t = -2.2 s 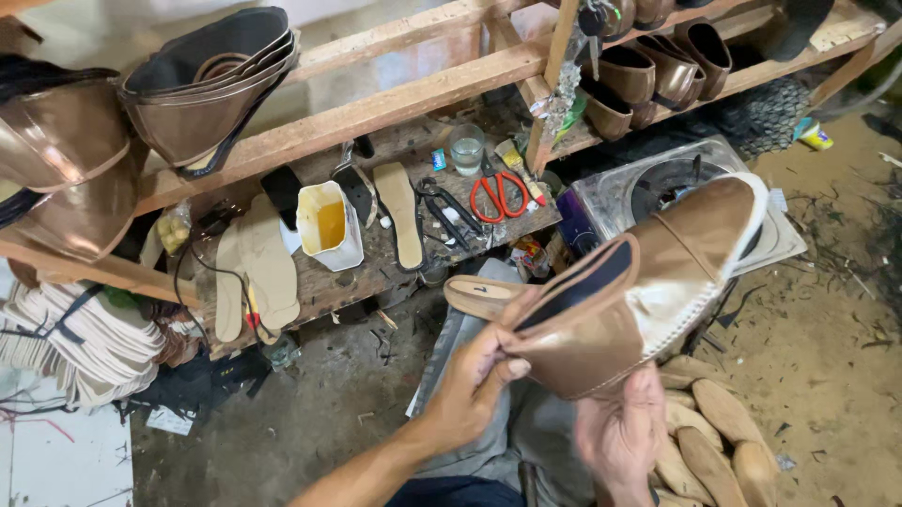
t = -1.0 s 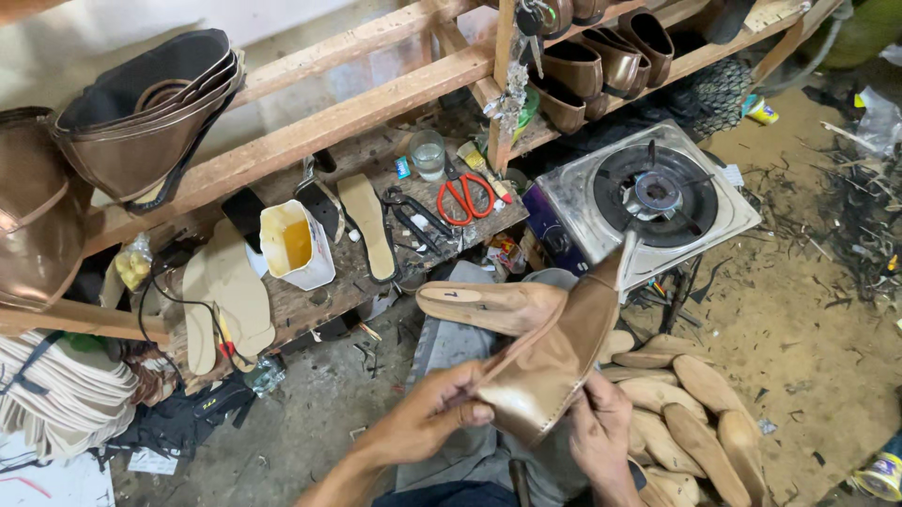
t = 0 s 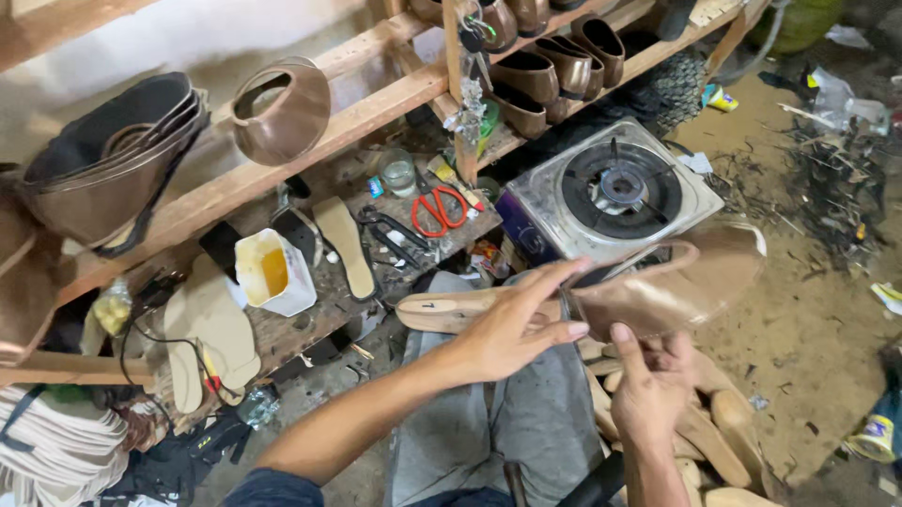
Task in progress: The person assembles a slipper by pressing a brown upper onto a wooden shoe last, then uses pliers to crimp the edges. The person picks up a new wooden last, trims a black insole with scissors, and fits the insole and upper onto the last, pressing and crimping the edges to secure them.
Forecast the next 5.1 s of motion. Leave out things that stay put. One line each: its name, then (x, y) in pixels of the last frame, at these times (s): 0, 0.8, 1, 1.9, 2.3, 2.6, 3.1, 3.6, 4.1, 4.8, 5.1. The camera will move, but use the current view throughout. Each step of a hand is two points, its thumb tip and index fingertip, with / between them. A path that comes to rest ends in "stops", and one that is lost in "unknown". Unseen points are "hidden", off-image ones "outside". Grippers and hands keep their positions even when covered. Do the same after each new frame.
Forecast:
brown slipper upper: (676, 286) (694, 122) (705, 142) (616, 150) (695, 134) (682, 166) (608, 179) (558, 293) (520, 255) (504, 311) (506, 321)
wooden shoe last: (458, 310) (458, 310) (458, 310) (458, 310) (458, 310) (458, 310) (458, 310) (458, 310) (458, 310) (458, 310) (451, 279)
left hand: (562, 315)/(567, 260) (646, 140)/(637, 137) (659, 151)/(650, 147) (567, 164)/(563, 158) (639, 151)/(633, 145) (629, 166)/(620, 163) (567, 178)/(565, 170) (468, 261)/(472, 252) (369, 285)/(367, 256) (403, 323)/(406, 303) (409, 332)/(410, 309)
right hand: (625, 334)/(648, 313) (550, 373)/(551, 358) (547, 374)/(547, 361) (540, 365)/(536, 355) (537, 369)/(532, 361) (540, 367)/(533, 361) (538, 362)/(532, 355) (668, 306)/(631, 285) (624, 247)/(612, 246) (565, 302)/(574, 312) (572, 308)/(579, 314)

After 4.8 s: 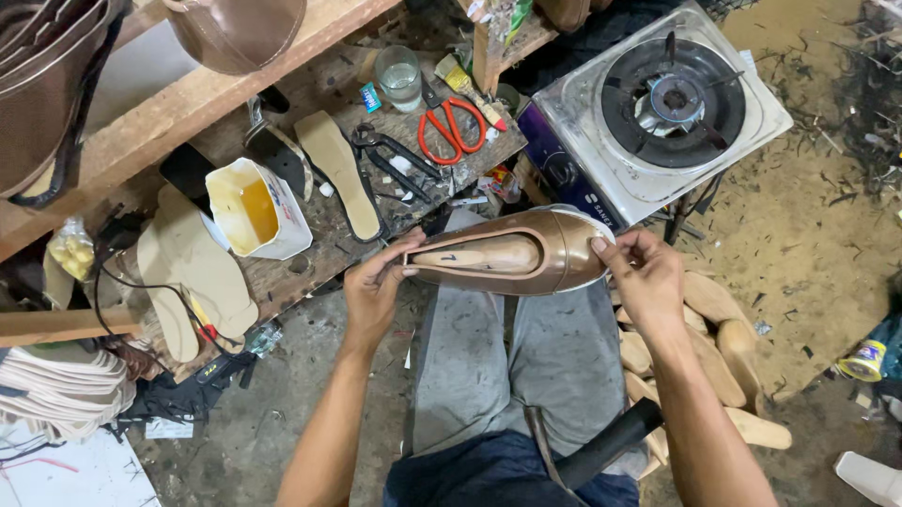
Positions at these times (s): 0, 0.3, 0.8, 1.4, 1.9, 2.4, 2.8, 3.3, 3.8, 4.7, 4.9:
brown slipper upper: (528, 253) (529, 263) (559, 294) (557, 288) (562, 288) (560, 296) (558, 297) (514, 306) (454, 282) (417, 307) (463, 288)
wooden shoe last: (490, 255) (493, 260) (538, 291) (553, 300) (558, 301) (553, 302) (522, 300) (492, 290) (448, 281) (414, 301) (455, 281)
black lasting pliers: (393, 159) (393, 159) (393, 159) (393, 159) (393, 159) (393, 159) (393, 159) (393, 159) (393, 159) (432, 132) (611, 179)
small white scrap: (400, 165) (400, 165) (400, 165) (400, 165) (400, 165) (400, 165) (400, 165) (400, 165) (400, 165) (504, 170) (545, 172)
left hand: (414, 266)/(416, 244) (420, 275)/(421, 251) (456, 311)/(460, 283) (474, 325)/(478, 295) (478, 329)/(480, 295) (477, 331)/(478, 295) (444, 328)/(446, 298) (578, 356)/(584, 300) (458, 297)/(439, 255) (405, 303)/(379, 263) (459, 282)/(442, 232)
right hand: (599, 243)/(607, 254) (602, 247)/(609, 254) (648, 275)/(648, 279) (646, 277)/(645, 279) (646, 277)/(648, 279) (646, 279)/(647, 283) (634, 283)/(637, 282) (628, 291)/(624, 295) (535, 180)/(519, 199) (450, 138)/(458, 135) (613, 165)/(578, 136)

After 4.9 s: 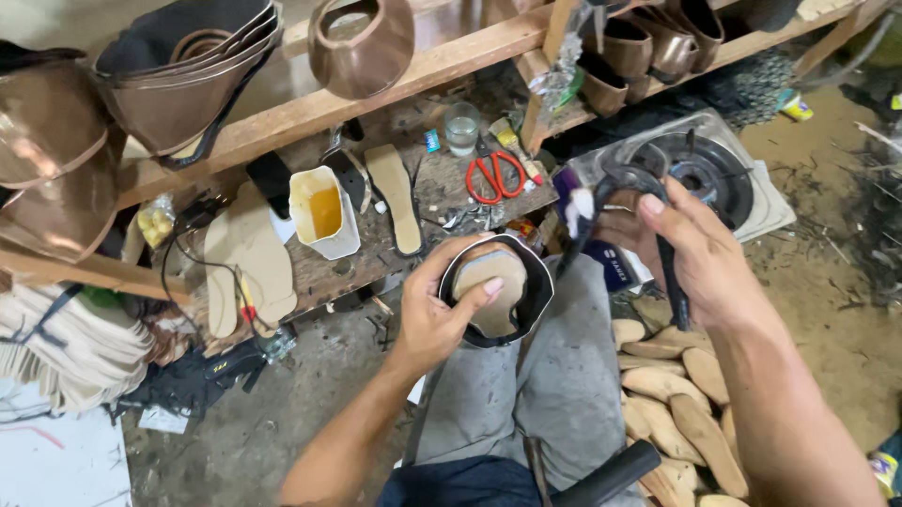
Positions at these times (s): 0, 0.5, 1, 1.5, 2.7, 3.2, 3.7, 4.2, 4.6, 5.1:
brown slipper upper: (498, 292) (565, 291) (535, 362) (538, 298) (607, 326) (590, 250) (603, 259) (584, 245) (589, 260) (600, 277)
wooden shoe last: (490, 287) (560, 282) (525, 358) (527, 295) (574, 284) (582, 251) (590, 259) (578, 241) (584, 256) (586, 281)
black lasting pliers: (634, 218) (745, 260) (454, 163) (641, 193) (759, 414) (637, 265) (644, 270) (637, 324) (632, 373) (633, 298)
small white scrap: (581, 206) (703, 274) (542, 221) (447, 189) stops
left hand: (495, 285)/(487, 241) (566, 285)/(567, 241) (532, 365)/(527, 322) (530, 301)/(527, 257) (615, 350)/(651, 318) (597, 255)/(623, 208) (593, 256)/(625, 215) (585, 222)/(597, 177) (588, 253)/(604, 211) (596, 284)/(623, 248)
right hand: (637, 207)/(610, 184) (722, 251)/(706, 227) (464, 176)/(466, 163) (614, 204)/(635, 197) (694, 404)/(706, 407) (622, 290)/(636, 287) (652, 317)/(654, 299) (709, 479)/(684, 489) (627, 394)/(607, 380) (628, 337)/(641, 321)

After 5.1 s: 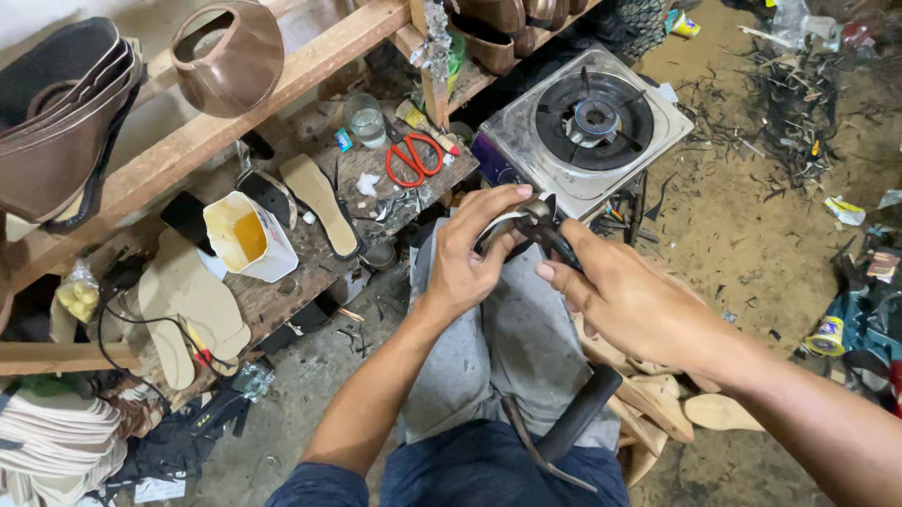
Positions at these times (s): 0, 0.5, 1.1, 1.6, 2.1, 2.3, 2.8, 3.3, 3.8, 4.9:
brown slipper upper: (513, 225) (498, 214) (501, 225) (491, 238) (489, 288) (486, 322) (495, 328) (488, 338) stops
wooden shoe last: (502, 232) (485, 223) (484, 234) (475, 251) (484, 286) (483, 319) (492, 326) (486, 339) stops
black lasting pliers: (547, 235) (517, 230) (515, 236) (502, 245) (475, 456) stops
black-handled cobbler's hammer: (571, 422) (571, 422) (571, 422) (571, 422) (571, 422) (569, 461) (569, 276) (519, 283) stops
left hand: (514, 233)/(524, 191) (490, 222)/(507, 176) (494, 231)/(504, 186) (490, 212)/(504, 192) (486, 221)/(474, 178) (482, 252)/(469, 220) (491, 272)/(472, 228) (494, 292)/(492, 249) (498, 287)/(498, 255) (496, 287)/(497, 254)
right hand: (550, 272)/(561, 255) (513, 252)/(529, 249) (512, 270)/(534, 257) (501, 277)/(520, 264) (535, 428)/(550, 387) (593, 475)/(576, 421) (553, 316)/(571, 291) (513, 292)/(521, 272) (522, 304)/(526, 286) (524, 306)/(533, 292)

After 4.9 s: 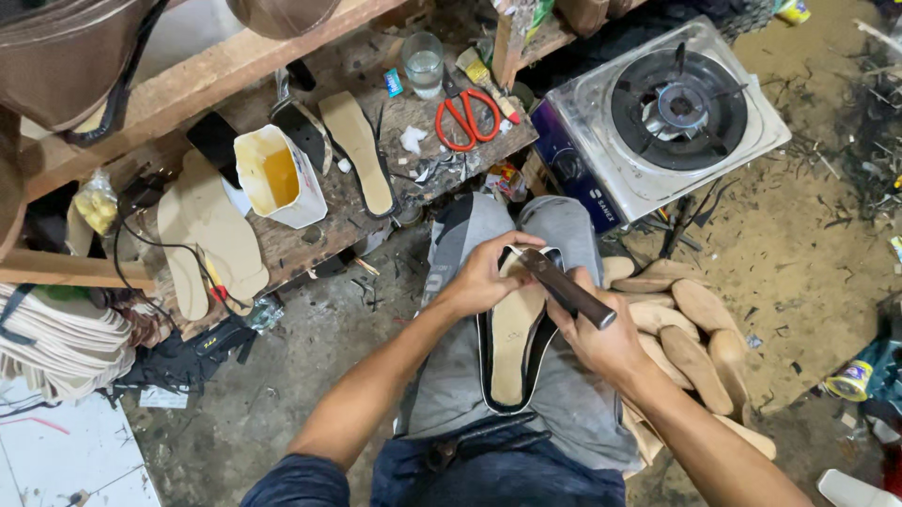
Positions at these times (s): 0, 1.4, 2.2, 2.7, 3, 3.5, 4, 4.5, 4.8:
brown slipper upper: (516, 332) (717, 106) (531, 273) (536, 355) (529, 371) (535, 375) (546, 255) (544, 239) (532, 236)
wooden shoe last: (513, 331) (746, 89) (555, 305) (532, 429) (524, 450) (530, 448) (539, 256) (533, 230) (492, 221)
black lasting pliers: (475, 441) (475, 441) (475, 441) (475, 441) (475, 441) (475, 441) (475, 441) (449, 443) (514, 369)
black-handled cobbler's hammer: (564, 289) (586, 429) stops
left hand: (532, 278)/(540, 243) (500, 274)/(516, 255) (516, 267)/(512, 240) (505, 393)/(502, 340) (484, 364)/(483, 367) (491, 360)/(521, 359) (537, 307)/(532, 247) (552, 242)/(550, 192) (548, 243)/(553, 210)
right hand: (559, 305)/(571, 291) (744, 108)/(755, 93) (572, 355)/(588, 305) (580, 358)/(581, 347) (582, 374)/(592, 371) (584, 370)/(591, 364) (522, 378)/(518, 368) (470, 463)/(475, 441) (508, 402)/(511, 390)

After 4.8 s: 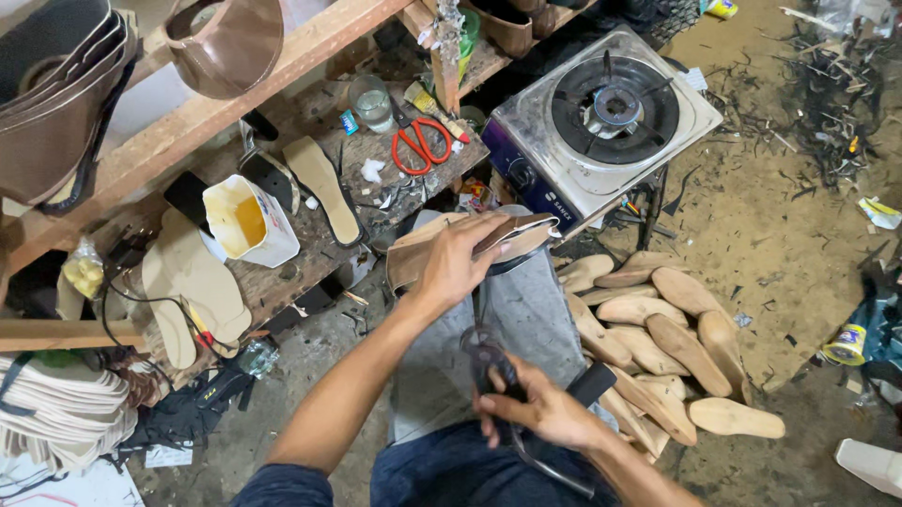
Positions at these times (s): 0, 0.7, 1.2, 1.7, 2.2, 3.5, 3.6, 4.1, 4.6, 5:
brown slipper upper: (490, 242) (463, 278) (482, 247) (484, 246) (484, 247) (477, 249) (475, 248) (498, 262) (501, 268) (486, 241)
wooden shoe last: (451, 234) (451, 249) (451, 227) (446, 230) (466, 247) (477, 252) (476, 251) (482, 236) (486, 234) (477, 215)
black lasting pliers: (493, 373) (546, 311) (530, 268) (532, 269) (545, 259) (494, 309) (486, 311) (494, 329) (490, 329) (459, 285)
left hand: (506, 247)/(506, 216) (501, 290)/(513, 250) (490, 257)/(505, 217) (518, 239)/(517, 213) (520, 250)/(528, 210) (432, 271)/(405, 236) (428, 273)/(415, 238) (443, 310)/(446, 283) (450, 315)/(451, 289) (427, 276)/(426, 244)
right hand: (489, 406)/(492, 394) (543, 338)/(535, 315) (522, 287)/(534, 272) (529, 289)/(542, 273) (539, 276)/(555, 275) (490, 320)/(488, 319) (481, 327)/(477, 320) (489, 354)/(487, 342) (491, 357)/(499, 342) (454, 304)/(469, 299)

